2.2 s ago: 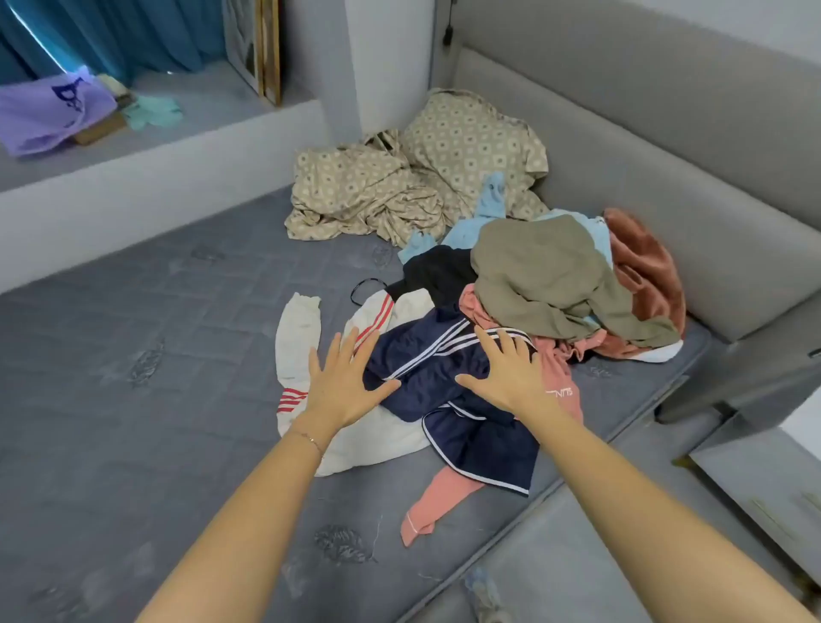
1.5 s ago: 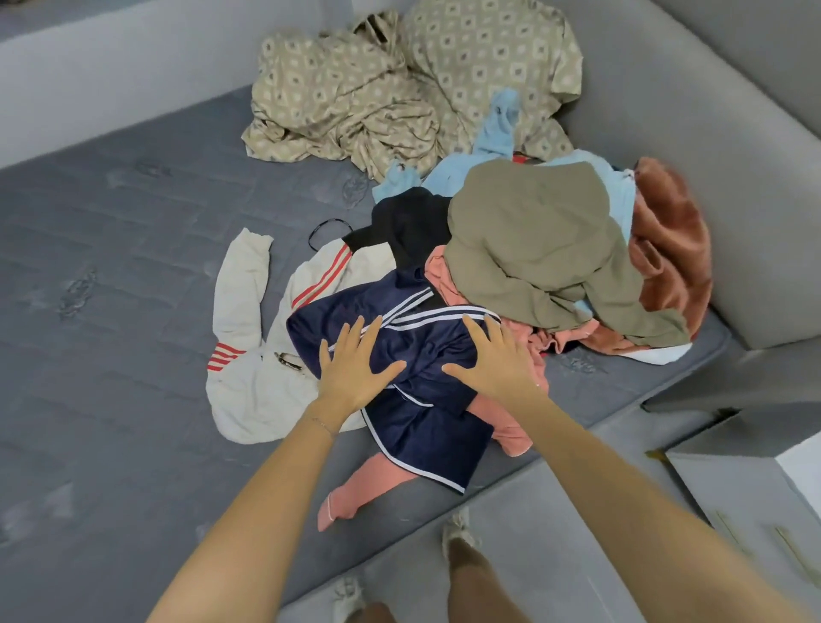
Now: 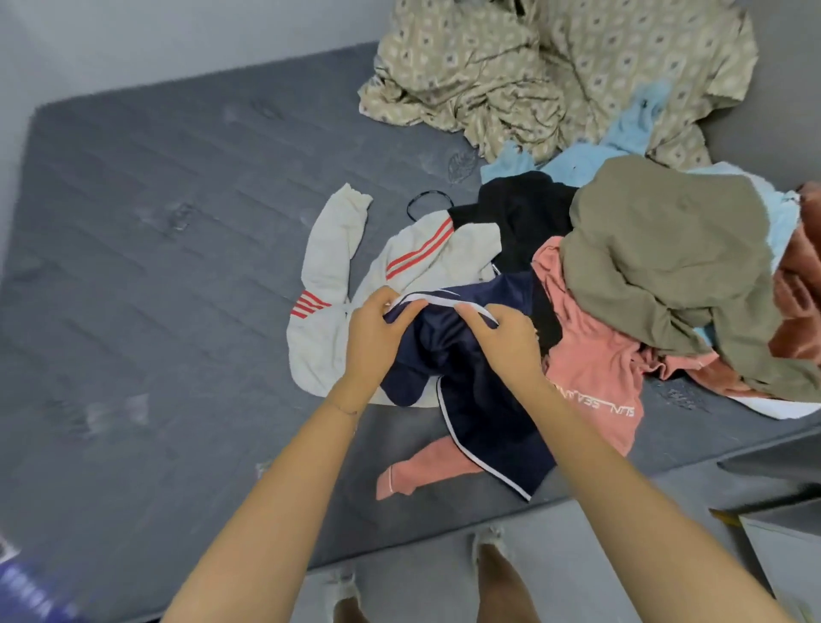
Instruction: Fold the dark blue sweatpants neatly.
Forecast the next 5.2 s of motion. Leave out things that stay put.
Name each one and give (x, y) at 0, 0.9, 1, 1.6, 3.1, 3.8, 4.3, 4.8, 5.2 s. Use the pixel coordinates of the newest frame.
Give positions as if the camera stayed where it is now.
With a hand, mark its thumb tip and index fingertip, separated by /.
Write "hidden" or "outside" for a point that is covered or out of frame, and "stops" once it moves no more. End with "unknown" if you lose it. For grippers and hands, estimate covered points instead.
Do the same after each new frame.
dark blue sweatpants with white stripes: (464, 375) (92, 488) (102, 477) (121, 430) (3, 457) outside outside outside outside
left hand: (419, 301)/(392, 321) outside outside outside outside outside outside unknown
right hand: (460, 305)/(496, 335) outside/(71, 429) (15, 401)/(97, 419) outside/(53, 360) outside outside outside unknown

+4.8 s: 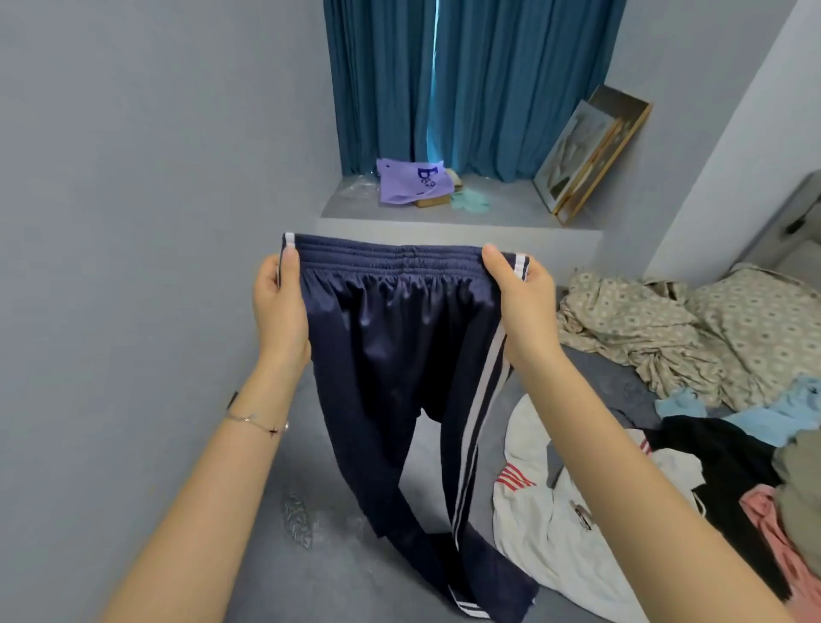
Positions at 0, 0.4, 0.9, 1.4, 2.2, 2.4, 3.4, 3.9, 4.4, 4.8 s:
dark blue sweatpants with white stripes: (404, 379) (416, 465) (449, 482) (454, 491) (499, 535) (500, 544) (500, 558) (481, 547) (495, 546) (499, 544)
left hand: (293, 249)/(299, 280) (427, 347)/(428, 353) (437, 415)/(444, 414) (422, 422)/(415, 438) (508, 562)/(504, 536) (488, 567)/(490, 555) (391, 525)/(381, 515) (408, 519)/(402, 532) (417, 550)/(422, 542) (437, 522)/(435, 526)
right hand: (483, 248)/(484, 266) (445, 333)/(427, 353) (470, 427)/(462, 420) (516, 481)/(506, 467) (593, 528)/(600, 536) (603, 539)/(614, 548) (446, 536)/(455, 508) (403, 541)/(413, 534) (428, 525)/(436, 526) (439, 533)/(436, 520)

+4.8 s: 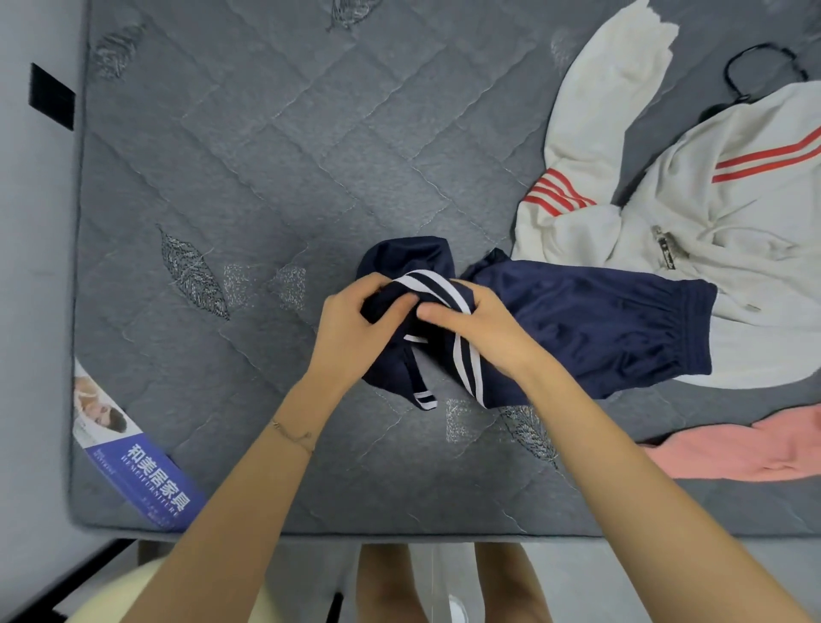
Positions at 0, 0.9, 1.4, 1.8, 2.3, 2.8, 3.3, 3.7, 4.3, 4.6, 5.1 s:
dark blue sweatpants with white stripes: (539, 328) (543, 329) (533, 329) (532, 326) (481, 321) (459, 327) (461, 312) (439, 302) (417, 295) (391, 292) (341, 283)
left hand: (410, 294)/(408, 296) (496, 315)/(495, 308) (438, 295)/(419, 267) (362, 277)/(365, 288) (290, 310)/(285, 310) (339, 289)/(338, 271) (313, 300)/(304, 305) (306, 294)/(285, 296) (283, 306)/(281, 320) (210, 275)/(221, 265) (153, 306)/(124, 318)
right hand: (415, 310)/(409, 287) (560, 288)/(549, 288) (563, 333)/(581, 360) (433, 296)/(452, 259) (400, 282)/(405, 268) (437, 260)/(446, 264) (361, 279)/(369, 252) (295, 260)/(342, 285) (276, 257)/(298, 251) (230, 278)/(245, 273) (203, 263)/(214, 268)

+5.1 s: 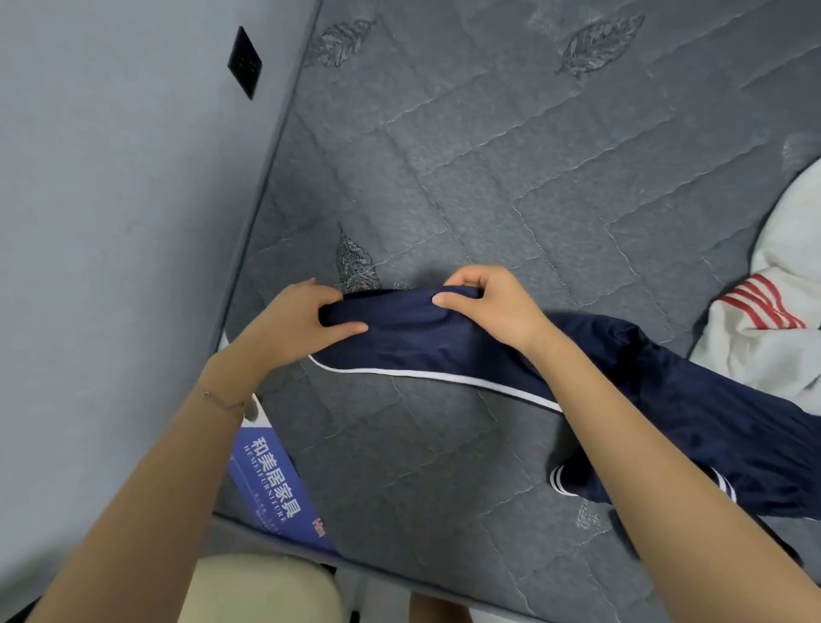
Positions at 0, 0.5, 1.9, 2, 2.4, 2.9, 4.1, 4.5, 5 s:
dark blue sweatpants with white stripes: (590, 366) (555, 348) (587, 375) (593, 378) (625, 398) (584, 382) (465, 314) (502, 331) (501, 327)
left hand: (365, 325)/(332, 329) (328, 293)/(311, 289) (642, 483)/(639, 448) (655, 489)/(646, 458) (693, 484)/(686, 493) (457, 371)/(450, 366) (315, 213)/(337, 213) (322, 342)/(306, 327) (325, 287)/(301, 259)
right hand: (432, 298)/(439, 304) (458, 264)/(464, 269) (679, 493)/(717, 456) (689, 499)/(718, 475) (681, 458)/(696, 484) (484, 360)/(480, 367) (478, 274)/(476, 266) (420, 339)/(428, 326) (428, 290)/(445, 267)

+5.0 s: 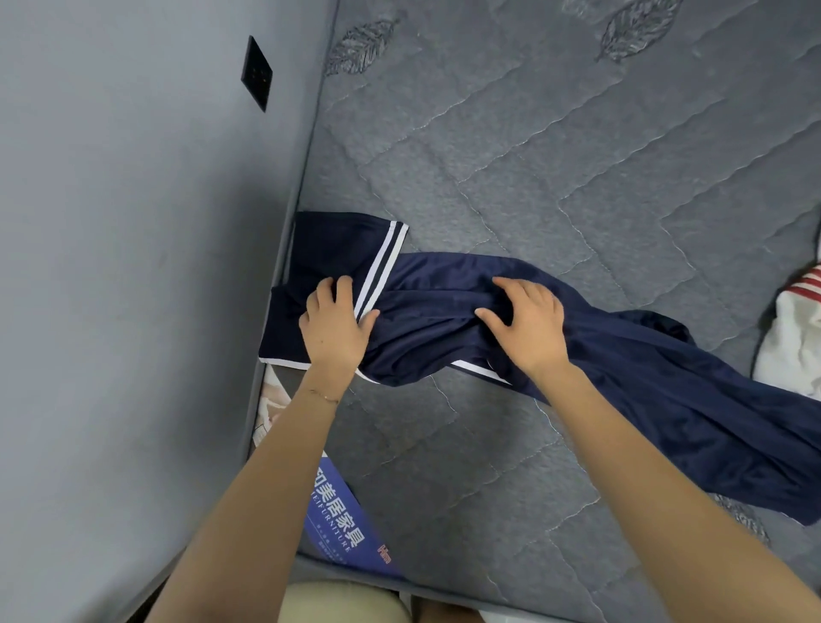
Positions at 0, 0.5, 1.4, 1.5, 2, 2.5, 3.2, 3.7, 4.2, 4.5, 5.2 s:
dark blue sweatpants with white stripes: (564, 340) (510, 331) (516, 328) (519, 329) (576, 350) (635, 369) (643, 375) (712, 384) (782, 399) (758, 386) outside
left hand: (371, 310)/(344, 282) (283, 322)/(281, 310) (285, 288)/(266, 276) (301, 292)/(286, 274) (477, 329)/(474, 289) (702, 416)/(698, 365) (771, 511)/(790, 461) outside outside outside outside
right hand: (482, 306)/(497, 279) (517, 273)/(521, 275) (502, 276)/(514, 260) (493, 285)/(504, 256) (553, 322)/(576, 281) (776, 436)/(809, 389) outside outside outside outside outside

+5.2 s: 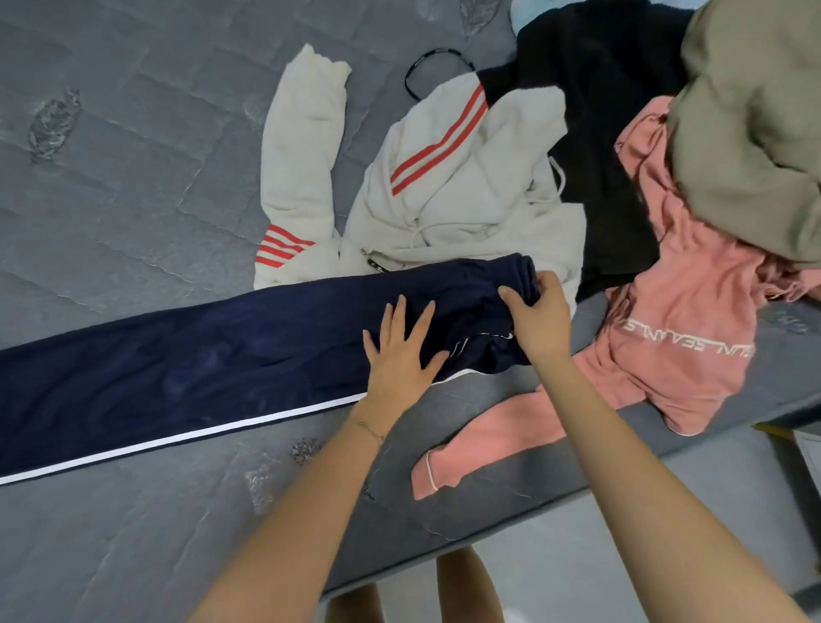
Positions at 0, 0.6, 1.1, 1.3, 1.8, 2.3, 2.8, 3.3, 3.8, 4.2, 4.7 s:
dark blue sweatpants with white stripes: (257, 362) (261, 354) (149, 377) (131, 387) (106, 397) (112, 393) (121, 389) (121, 384) (118, 385) (109, 384) (123, 383)
left hand: (444, 350)/(428, 301) (411, 292)/(414, 279) (198, 335)/(201, 321) (99, 362)/(99, 342) outside (109, 405)/(96, 371) (193, 400)/(165, 358) (276, 432)/(281, 410) (259, 424)/(264, 405) (256, 423)/(267, 406) (236, 404)/(245, 379)
right hand: (504, 285)/(521, 286) (462, 259)/(474, 266) (215, 352)/(198, 338) (148, 386)/(159, 341) (119, 395)/(142, 345) (151, 375)/(163, 328) (225, 307)/(230, 306) (191, 257)/(185, 263) (219, 326)/(239, 343) (201, 276)/(211, 284) (219, 272)/(228, 268)

